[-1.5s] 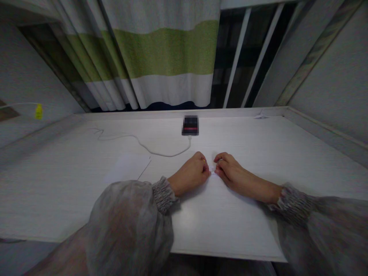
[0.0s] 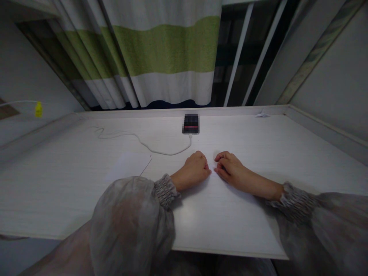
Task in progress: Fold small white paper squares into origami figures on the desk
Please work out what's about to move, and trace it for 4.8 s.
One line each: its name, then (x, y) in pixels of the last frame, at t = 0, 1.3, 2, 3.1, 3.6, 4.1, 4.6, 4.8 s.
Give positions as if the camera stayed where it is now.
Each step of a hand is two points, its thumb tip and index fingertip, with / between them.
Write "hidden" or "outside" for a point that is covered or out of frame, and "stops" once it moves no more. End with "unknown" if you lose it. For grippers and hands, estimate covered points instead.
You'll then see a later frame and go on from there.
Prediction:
left hand: (209, 170)/(207, 173) (209, 173)/(207, 169) (209, 173)/(208, 169) (201, 170)/(209, 166) (217, 178)/(214, 177) (211, 174)/(213, 174) (210, 172)/(216, 172) (206, 171)/(215, 171)
right hand: (216, 169)/(219, 173) (222, 175)/(211, 176) (227, 178)/(217, 176) (228, 179)/(218, 175) (226, 179)/(217, 175) (222, 193)/(216, 190) (228, 177)/(218, 173) (226, 177)/(218, 174)

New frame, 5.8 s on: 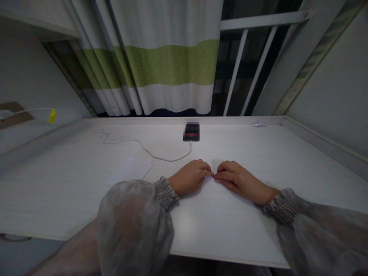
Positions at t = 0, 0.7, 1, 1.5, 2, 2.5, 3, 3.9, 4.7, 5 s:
left hand: (204, 176)/(215, 178) (211, 179)/(214, 179) (211, 179)/(214, 178) (211, 179)/(214, 179) (211, 180)/(215, 181) (211, 181)/(215, 182) (211, 177)/(211, 180) (210, 176)/(208, 180) stops

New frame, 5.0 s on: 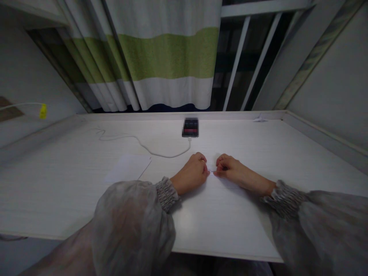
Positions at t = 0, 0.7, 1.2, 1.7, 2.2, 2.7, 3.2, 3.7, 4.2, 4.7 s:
left hand: (208, 171)/(207, 176) (208, 173)/(206, 170) (208, 173)/(207, 170) (208, 174)/(207, 171) (209, 173)/(208, 171) (208, 174)/(208, 171) (210, 174)/(214, 173) (214, 176)/(212, 175) stops
right hand: (217, 173)/(220, 173) (218, 172)/(221, 172) (220, 174)/(220, 171) (224, 175)/(223, 172) (220, 185)/(209, 179) (231, 183)/(220, 179) (232, 180)/(226, 184) (221, 174)/(215, 173) (223, 176)/(224, 183) (220, 167)/(220, 170)

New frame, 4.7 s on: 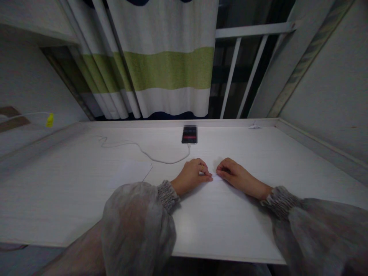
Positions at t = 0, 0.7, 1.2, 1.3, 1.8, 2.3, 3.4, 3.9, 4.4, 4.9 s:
left hand: (212, 179)/(211, 177) (213, 179)/(211, 178) (212, 179)/(211, 177) (212, 179)/(211, 177) (213, 179)/(211, 169) (211, 175)/(211, 173) (209, 178)/(210, 177) stops
right hand: (217, 172)/(217, 174) (217, 172)/(218, 174) (216, 173)/(216, 175) (216, 173)/(216, 175) (217, 173)/(216, 173) (216, 170)/(215, 172) (213, 184)/(213, 186) (214, 184)/(213, 185) (214, 182)/(211, 186) (213, 178)/(212, 183)

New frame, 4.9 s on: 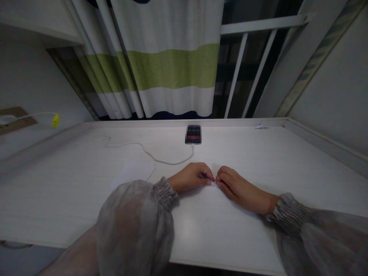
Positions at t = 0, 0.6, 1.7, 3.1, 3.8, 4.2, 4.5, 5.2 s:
right hand: (217, 182)/(215, 187) (217, 181)/(214, 184) (218, 180)/(216, 183) (218, 182)/(217, 181) (220, 188)/(214, 183) (226, 189)/(216, 181) (216, 183)/(214, 179) (217, 187)/(214, 178)

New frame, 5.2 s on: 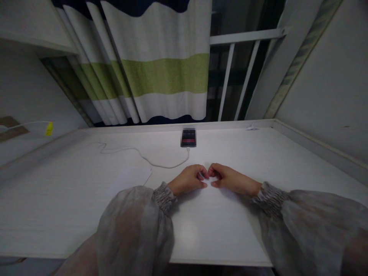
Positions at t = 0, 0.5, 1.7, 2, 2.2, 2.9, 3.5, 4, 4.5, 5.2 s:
left hand: (206, 187)/(208, 180) (206, 186)/(208, 181) (206, 184)/(212, 186) (207, 182)/(210, 185) (208, 182)/(210, 185) (205, 189)/(210, 189) (210, 188)/(206, 190) (206, 185)/(207, 186) stops
right hand: (213, 185)/(210, 177) (220, 185)/(213, 178) (213, 199)/(206, 199) (217, 191)/(215, 187) (214, 192)/(214, 187) (214, 187)/(212, 191) (213, 183)/(213, 188) (212, 181)/(211, 185) stops

